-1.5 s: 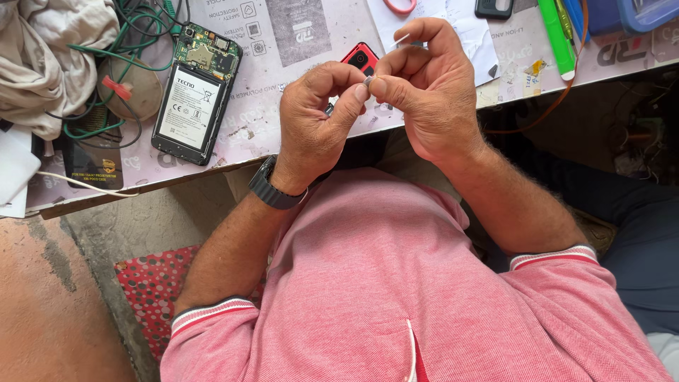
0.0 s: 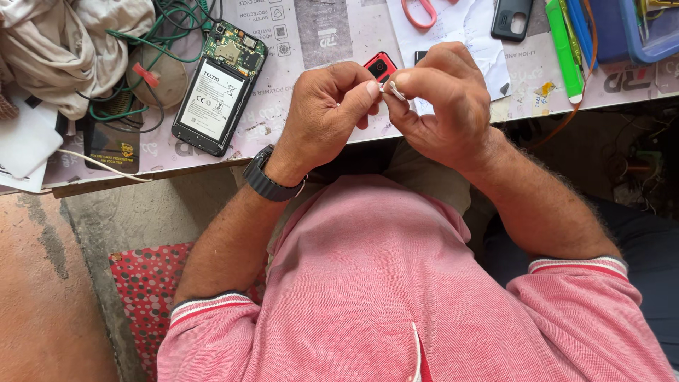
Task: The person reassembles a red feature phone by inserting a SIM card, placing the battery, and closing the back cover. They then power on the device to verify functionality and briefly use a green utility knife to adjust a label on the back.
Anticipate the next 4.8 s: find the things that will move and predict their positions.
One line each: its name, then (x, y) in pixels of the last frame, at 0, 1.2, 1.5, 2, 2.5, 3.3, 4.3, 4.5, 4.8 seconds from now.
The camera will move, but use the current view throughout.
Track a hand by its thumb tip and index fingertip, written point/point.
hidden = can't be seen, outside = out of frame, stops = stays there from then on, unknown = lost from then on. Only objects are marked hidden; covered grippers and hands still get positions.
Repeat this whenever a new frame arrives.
small SIM card: (384, 86) (390, 79) (391, 82) (385, 92) (397, 91) (387, 103) (369, 122) stops
left hand: (373, 85)/(379, 98) (383, 89)/(380, 86) (382, 92)/(376, 90) (377, 92)/(375, 92) (391, 102)/(395, 92) (387, 111)/(381, 105) (368, 129)/(358, 128) (366, 124)/(356, 123) (367, 131)/(359, 130)
right hand: (388, 82)/(403, 77) (395, 84)/(436, 27) (391, 87)/(433, 21) (386, 97)/(436, 30) (399, 95)/(445, 49) (390, 103)/(432, 60) (374, 130)/(409, 77) (377, 132)/(406, 75) (377, 126)/(399, 66)

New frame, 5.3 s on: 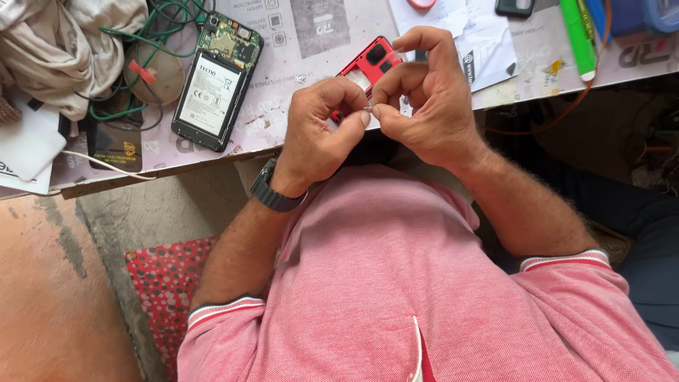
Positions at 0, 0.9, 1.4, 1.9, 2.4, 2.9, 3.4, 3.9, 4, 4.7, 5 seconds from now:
red feature phone: (361, 74) (361, 74) (361, 74) (361, 74) (361, 74) (361, 74) (361, 74) (361, 74) (361, 74) (348, 87) (331, 98)
small SIM card: (369, 109) (371, 106) (372, 105) (370, 104) (373, 105) (374, 103) (373, 101) (373, 98) (373, 98) (361, 89) (348, 91)
left hand: (362, 115)/(361, 114) (359, 98)/(355, 105) (366, 104)/(367, 108) (367, 107)/(370, 106) (368, 106)/(371, 107) (370, 109)/(373, 108) (367, 106)/(372, 105) (363, 101)/(366, 99) (363, 105)/(367, 99) (351, 125)/(328, 79) (350, 123)/(324, 78)
right hand: (379, 110)/(401, 54) (387, 110)/(385, 105) (375, 111)/(380, 102) (375, 111)/(380, 103) (378, 110)/(381, 104) (378, 108)/(384, 103) (375, 105)/(382, 97) (376, 113)/(372, 86) (375, 109)/(375, 88) (367, 88)/(371, 83) (351, 89)/(358, 81)

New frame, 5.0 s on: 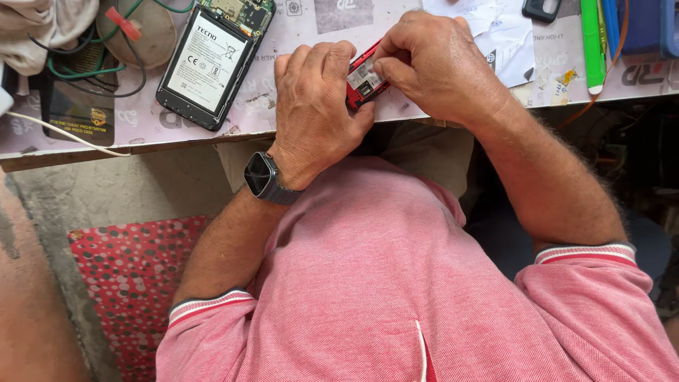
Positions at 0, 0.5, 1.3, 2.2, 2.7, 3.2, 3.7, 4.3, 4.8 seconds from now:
red feature phone: (366, 72) (365, 62) (366, 57) (372, 56) (376, 51) stops
left hand: (371, 103)/(354, 48) (372, 97)/(348, 63) (373, 98)/(364, 72) (372, 101)/(362, 74) (374, 96)/(365, 72) (372, 100)/(365, 75) (374, 101)/(366, 75) (374, 100)/(359, 85) (373, 101)/(361, 80)
right hand: (377, 65)/(384, 58) (372, 60)/(382, 52) (376, 54)/(390, 53) (385, 46)/(394, 34) (394, 84)/(383, 60) (387, 79)/(375, 64) (388, 74)/(374, 61) (390, 86)/(374, 66) (385, 81)/(370, 61)

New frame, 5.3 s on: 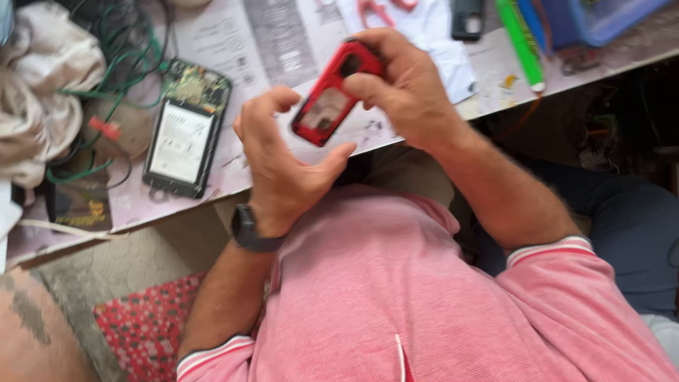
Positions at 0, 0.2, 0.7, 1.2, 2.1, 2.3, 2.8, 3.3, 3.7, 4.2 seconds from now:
red feature phone: (337, 93) (311, 103) (291, 91) (299, 93) (299, 102) (298, 100) (300, 99) (298, 95) (305, 102) (300, 94)
black phone battery: (388, 67) (388, 67) (388, 67) (352, 90) (298, 126) (299, 123) (299, 123) (299, 119) stops
left hand: (345, 144)/(291, 102) (327, 107)/(332, 84) (301, 94)/(303, 72) (261, 75)/(311, 75) (271, 83)/(313, 79) (272, 82)/(316, 85) (270, 80)/(315, 82) (264, 77)/(314, 82) (285, 80)/(320, 89) (278, 73)/(310, 70)
right hand: (348, 81)/(346, 43) (329, 96)/(316, 55) (390, 84)/(398, 36) (372, 78)/(361, 61) (305, 119)/(302, 106) (305, 116)/(299, 101) (302, 113)/(310, 103) (307, 112)/(312, 94) (312, 120)/(319, 103) (307, 121)/(312, 94)

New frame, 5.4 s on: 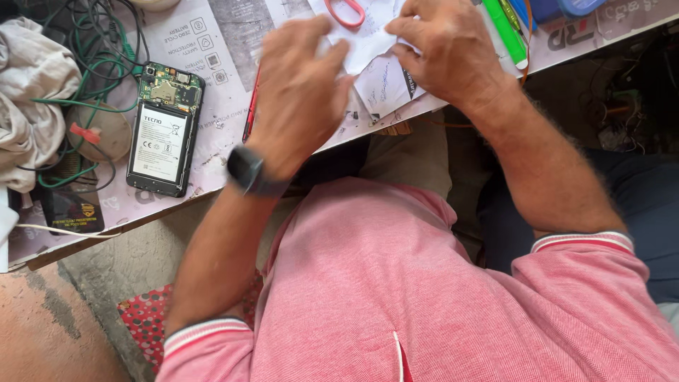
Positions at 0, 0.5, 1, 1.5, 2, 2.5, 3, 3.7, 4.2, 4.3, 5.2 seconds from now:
small folded paper scrap: hidden hidden hidden hidden (392, 60) (369, 77) (368, 87) (361, 83) (359, 101) (359, 98) (365, 77)
white paper sheet: (366, 32) (383, 12) (390, 14) (370, 31) stops
left hand: (349, 81)/(344, 49) (381, 47)/(378, 48) (389, 57)/(379, 44) (391, 54)/(383, 34) (383, 65)/(385, 66) (364, 82)/(359, 80) (355, 91)/(363, 86) (352, 95)/(348, 89) (350, 103)/(348, 99) (350, 101)/(349, 100) (367, 120)/(364, 82)
right hand: (400, 49)/(396, 36) (396, 47)/(400, 48) (400, 34)/(403, 42) (490, 19)/(498, 23) (400, 89)/(402, 64) (371, 85)/(373, 76) (375, 92)/(378, 79) (366, 94)/(374, 74) (366, 108)/(364, 96) (366, 104)/(364, 94) (374, 81)/(364, 75)

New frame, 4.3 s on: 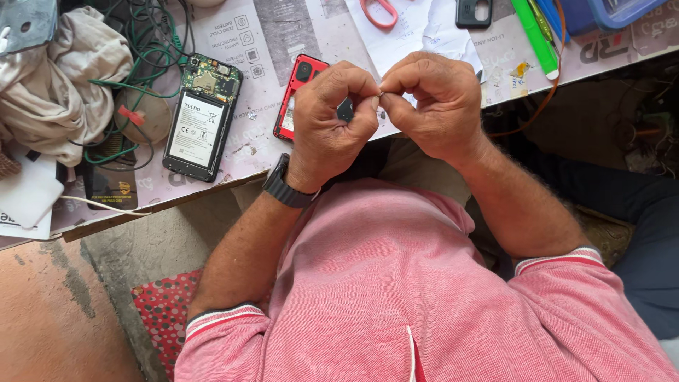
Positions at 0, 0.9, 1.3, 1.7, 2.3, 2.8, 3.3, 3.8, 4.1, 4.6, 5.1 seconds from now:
red feature phone: (294, 97) (294, 97) (294, 97) (294, 97) (294, 97) (294, 97) (294, 97) (294, 97) (294, 97) (305, 98) (330, 85)
black phone battery: (345, 109) (345, 109) (345, 109) (345, 109) (345, 109) (345, 109) (345, 109) (345, 109) (365, 108) (396, 84) (340, 112)
small folded paper scrap: (380, 94) (387, 75) (371, 91) (367, 101) (374, 101) (370, 96) (368, 89) (385, 80) (394, 75) (411, 66) hidden
left hand: (371, 97)/(370, 95) (386, 116)/(386, 79) (369, 96)/(361, 96) (360, 107)/(357, 104) (370, 109)/(365, 101) (363, 110)/(364, 94) (351, 107)/(367, 90) (354, 115)/(351, 93) (369, 110)/(353, 92) (329, 119)/(283, 80) (324, 78)/(341, 63)
right hand: (387, 101)/(385, 91) (395, 79)/(386, 73) (380, 93)/(375, 88) (366, 107)/(376, 96) (379, 103)/(382, 101) (374, 100)/(377, 98) (368, 94)/(374, 92) (396, 95)/(397, 92) (388, 105)/(386, 98) (420, 68)/(412, 73) (403, 94)/(403, 86)

